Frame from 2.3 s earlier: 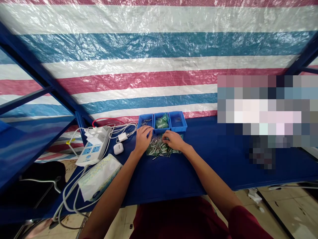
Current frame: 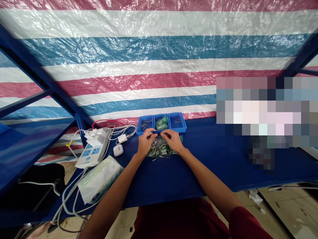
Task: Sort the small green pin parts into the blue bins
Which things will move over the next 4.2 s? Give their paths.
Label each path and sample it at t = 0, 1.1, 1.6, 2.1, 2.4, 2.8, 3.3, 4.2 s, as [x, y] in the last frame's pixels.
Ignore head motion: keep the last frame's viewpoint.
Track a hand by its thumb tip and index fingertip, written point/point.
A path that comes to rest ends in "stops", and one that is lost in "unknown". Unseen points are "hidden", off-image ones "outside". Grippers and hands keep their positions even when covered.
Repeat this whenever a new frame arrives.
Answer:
left hand: [157, 134]/[156, 132] [158, 133]/[158, 134] [150, 127]/[151, 122] [159, 164]/[160, 142] [162, 158]/[162, 139] [163, 154]/[161, 139] [162, 158]/[161, 139] [161, 158]/[161, 140]
right hand: [162, 133]/[161, 137] [161, 134]/[160, 138] [163, 132]/[163, 137] [167, 164]/[167, 138] [164, 156]/[165, 137] [163, 152]/[165, 137] [164, 155]/[165, 137] [167, 146]/[166, 147]

